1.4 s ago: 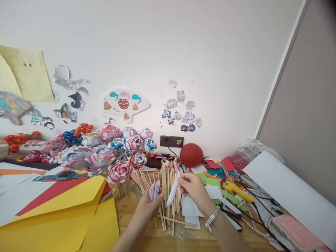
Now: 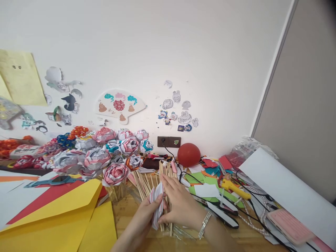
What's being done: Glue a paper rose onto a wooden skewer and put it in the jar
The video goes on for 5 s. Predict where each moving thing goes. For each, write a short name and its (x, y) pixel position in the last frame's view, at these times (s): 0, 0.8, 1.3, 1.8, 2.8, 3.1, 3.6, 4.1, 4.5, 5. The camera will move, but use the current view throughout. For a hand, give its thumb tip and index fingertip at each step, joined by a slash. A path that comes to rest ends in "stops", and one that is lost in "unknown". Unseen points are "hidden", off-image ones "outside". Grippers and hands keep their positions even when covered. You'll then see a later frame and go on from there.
bundle of folded white and pink paper petals: (157, 203) (157, 203) (161, 210) (162, 211) (166, 211) (163, 208) (164, 202) (167, 204) (168, 201) (168, 198)
left hand: (164, 193)/(164, 204) (165, 196)/(163, 206) (168, 201)/(170, 206) (169, 198)/(173, 212) (170, 202)/(169, 214) (166, 196)/(169, 202) (170, 199)/(170, 203) (170, 201)/(175, 198) (170, 202)/(175, 207) (171, 200)/(172, 200)
right hand: (159, 228)/(159, 176) (162, 213)/(161, 176) (169, 188)/(169, 187) (166, 194)/(166, 195) (178, 174)/(178, 179) (167, 188)/(169, 191) (167, 192)/(163, 183) (163, 195)/(157, 196) (166, 192)/(160, 194) (165, 190)/(158, 192)

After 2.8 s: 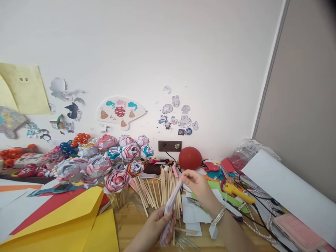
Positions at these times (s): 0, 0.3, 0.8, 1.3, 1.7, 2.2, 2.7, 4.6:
bundle of folded white and pink paper petals: (168, 218) (166, 216) (166, 209) (170, 211) (171, 208) (170, 204) stops
left hand: (172, 209)/(172, 222) (168, 202)/(171, 209) (172, 206)/(173, 210) (172, 208)/(177, 205) (172, 208)/(177, 214) (173, 206)/(175, 207) (172, 207)/(177, 205) (172, 207)/(173, 217)
right hand: (179, 180)/(180, 184) (169, 194)/(171, 197) (169, 199)/(165, 189) (165, 201)/(159, 203) (168, 198)/(162, 200) (167, 196)/(160, 199) (167, 196)/(163, 199) (173, 188)/(164, 195)

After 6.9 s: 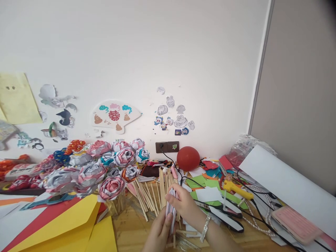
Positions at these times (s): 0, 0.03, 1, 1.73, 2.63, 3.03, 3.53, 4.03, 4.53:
bundle of folded white and pink paper petals: (171, 209) (171, 209) (170, 210) (171, 211) (167, 214) (167, 214) (167, 218) (167, 210) (168, 207)
left hand: (174, 213)/(175, 221) (173, 212)/(174, 221) (171, 210)/(172, 225) (171, 210)/(175, 225) (170, 209)/(174, 221) (168, 209)/(174, 218) (166, 211)/(171, 225) (171, 206)/(170, 220) (174, 209)/(173, 224)
right hand: (166, 196)/(169, 197) (166, 197)/(169, 196) (165, 197)/(169, 199) (169, 193)/(171, 200) (171, 195)/(170, 202) (170, 197)/(163, 196) (167, 202)/(166, 206) (166, 201)/(166, 204) (168, 197)/(175, 203)

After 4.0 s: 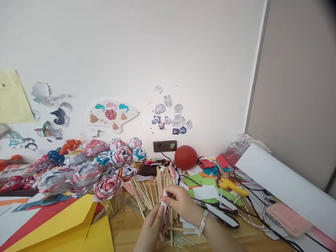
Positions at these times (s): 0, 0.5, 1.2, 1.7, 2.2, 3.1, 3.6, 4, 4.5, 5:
bundle of folded white and pink paper petals: (163, 209) (165, 205) (166, 205) (166, 205) (182, 215) (187, 225) (189, 231) (188, 241) (193, 234) (196, 238)
left hand: (167, 205)/(167, 219) (170, 207)/(169, 222) (169, 208)/(170, 216) (171, 211)/(171, 207) (184, 224)/(186, 231) (188, 229)/(189, 239) (189, 229)/(190, 242) (187, 230)/(194, 249) (197, 240)/(194, 250) (200, 243)/outside
right hand: (163, 199)/(163, 203) (164, 196)/(171, 202) (164, 195)/(170, 198) (163, 195)/(169, 199) (184, 212)/(179, 208) (190, 212)/(189, 220) (195, 210)/(193, 215) (193, 217)/(191, 222) (191, 215)/(193, 224) (191, 215)/(197, 227)

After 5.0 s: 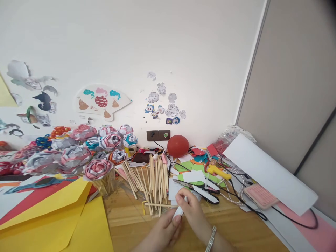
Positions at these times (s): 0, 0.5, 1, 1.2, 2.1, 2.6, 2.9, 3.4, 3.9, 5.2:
bundle of folded white and pink paper petals: (179, 211) (176, 222) (179, 210) (181, 210) (177, 213) (175, 204) (177, 207) (176, 219) (180, 208) (148, 181)
left hand: (182, 215)/(182, 225) (178, 212)/(181, 230) (180, 211)/(178, 224) (181, 212)/(177, 227) (182, 213)/(183, 217) (179, 207)/(179, 216) (175, 212)/(179, 211) (178, 209)/(182, 222) (179, 208)/(181, 219) (148, 184)/(147, 193)
right hand: (177, 194)/(181, 203) (176, 199)/(176, 203) (178, 194)/(179, 204) (180, 193)/(178, 203) (177, 197)/(178, 203) (176, 195)/(176, 200) (174, 197)/(177, 204) (179, 193)/(181, 202) (180, 192)/(182, 200) (176, 215)/(173, 215)

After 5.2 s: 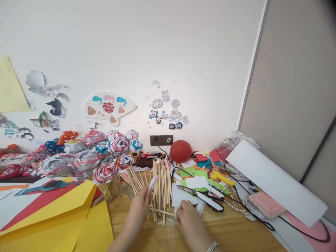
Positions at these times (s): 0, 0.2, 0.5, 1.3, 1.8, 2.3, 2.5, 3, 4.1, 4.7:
bundle of folded white and pink paper petals: (152, 185) (159, 191) (166, 197) (158, 189) (155, 194) (153, 191) (154, 191) (155, 188) (160, 188) (158, 190)
left hand: (152, 189)/(151, 198) (159, 195)/(160, 205) (167, 198)/(168, 209) (158, 191)/(161, 199) (156, 190)/(159, 204) (155, 189)/(157, 207) (154, 190)/(158, 202) (156, 192)/(156, 207) (158, 197)/(157, 204) (160, 197)/(158, 201)
right hand: (180, 222)/(176, 221) (182, 215)/(178, 218) (176, 207)/(176, 213) (246, 179)/(236, 176) (164, 190)/(162, 194) (161, 191)/(158, 194) (161, 193)/(158, 197) (158, 191)/(159, 190) (158, 182)/(164, 191) (158, 186)/(163, 188)

